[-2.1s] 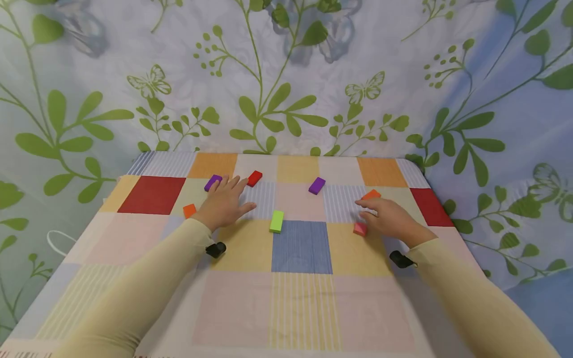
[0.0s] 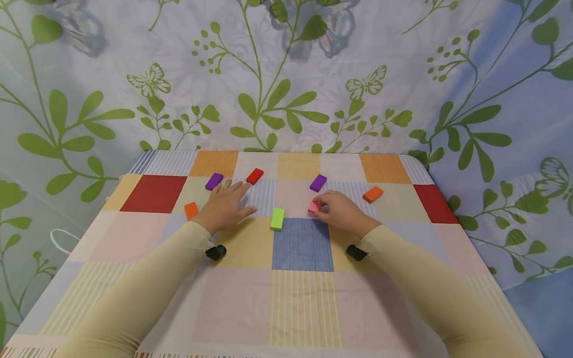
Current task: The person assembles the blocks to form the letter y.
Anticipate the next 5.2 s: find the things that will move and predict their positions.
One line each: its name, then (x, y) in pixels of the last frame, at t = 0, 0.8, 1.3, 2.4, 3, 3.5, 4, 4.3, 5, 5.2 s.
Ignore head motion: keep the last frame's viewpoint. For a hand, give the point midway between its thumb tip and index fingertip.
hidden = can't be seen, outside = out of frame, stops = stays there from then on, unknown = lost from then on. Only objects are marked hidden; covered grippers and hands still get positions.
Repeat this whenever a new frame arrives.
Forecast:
right hand: (317, 210) (311, 214) (311, 217) (328, 203) (349, 197) (349, 193) (338, 186) (330, 182) (325, 184) (325, 184)

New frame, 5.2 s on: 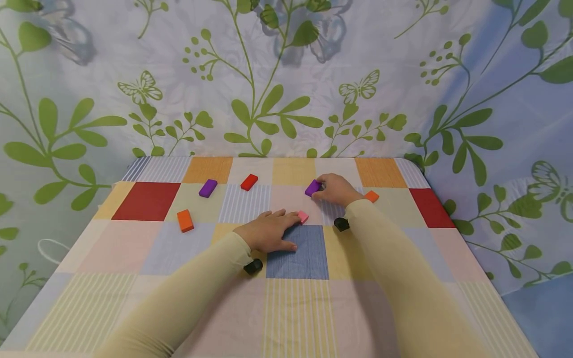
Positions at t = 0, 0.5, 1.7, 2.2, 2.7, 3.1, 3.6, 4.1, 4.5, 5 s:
purple block: (312, 188) (312, 187) (318, 192) (316, 198) (314, 204) stops
right hand: (319, 189) (319, 188) (324, 193) (322, 199) (320, 205) stops

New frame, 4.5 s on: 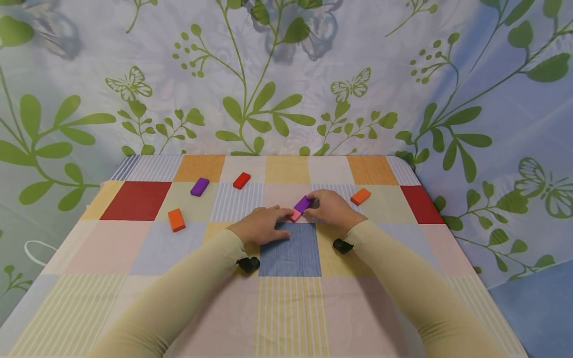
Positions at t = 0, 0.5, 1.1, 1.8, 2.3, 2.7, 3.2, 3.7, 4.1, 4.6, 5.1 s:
orange block: (361, 197) (361, 197) (361, 198) (360, 199) (359, 198) (359, 197) (359, 198) (352, 194) (346, 192) (339, 190) (333, 189)
right hand: (309, 207) (312, 205) (342, 194) (368, 203) (367, 202) (365, 202) (365, 202) (358, 198) (352, 196) (344, 194) (338, 193)

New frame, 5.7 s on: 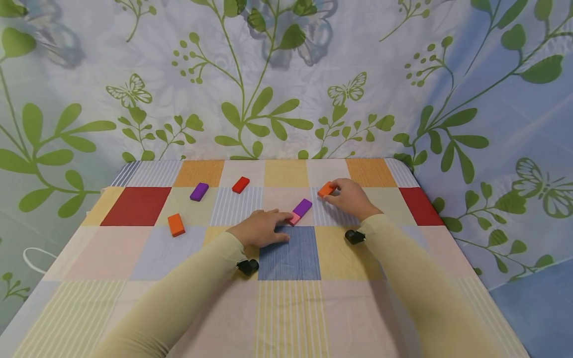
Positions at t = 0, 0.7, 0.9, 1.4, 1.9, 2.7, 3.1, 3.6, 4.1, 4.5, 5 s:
orange block: (326, 190) (320, 191) (319, 192) (317, 193) stops
right hand: (332, 194) (326, 194) (324, 195) (323, 196) (322, 198) (320, 197) (320, 197) (320, 198) (317, 205) (311, 212) (304, 224)

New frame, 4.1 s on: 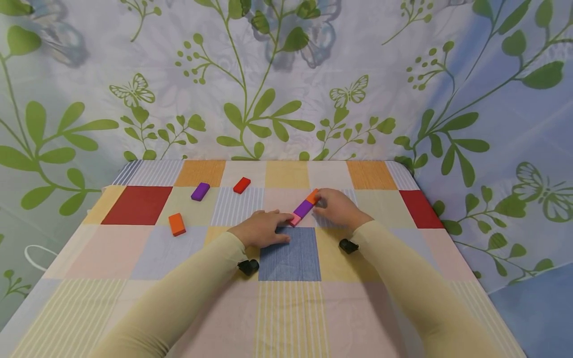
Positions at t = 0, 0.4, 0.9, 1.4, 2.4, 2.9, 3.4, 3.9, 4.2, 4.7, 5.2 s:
lime green block: hidden hidden hidden (266, 225) (264, 229) (264, 228) (264, 223) (268, 211) (270, 205) (275, 205) (279, 208)
left hand: (297, 230) (297, 230) (296, 229) (278, 222) (267, 231) (267, 232) (267, 226) (272, 214) (274, 210) (279, 207) (283, 209)
right hand: (317, 206) (312, 214) (305, 225) stops

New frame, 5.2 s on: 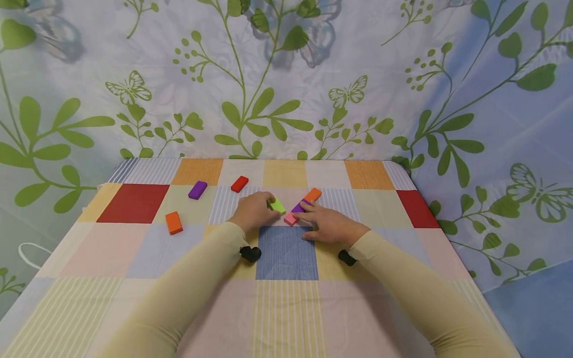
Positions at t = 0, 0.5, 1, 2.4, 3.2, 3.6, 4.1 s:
left hand: (281, 208) (282, 209) (284, 210) (285, 210) (264, 188) (251, 186) (249, 188)

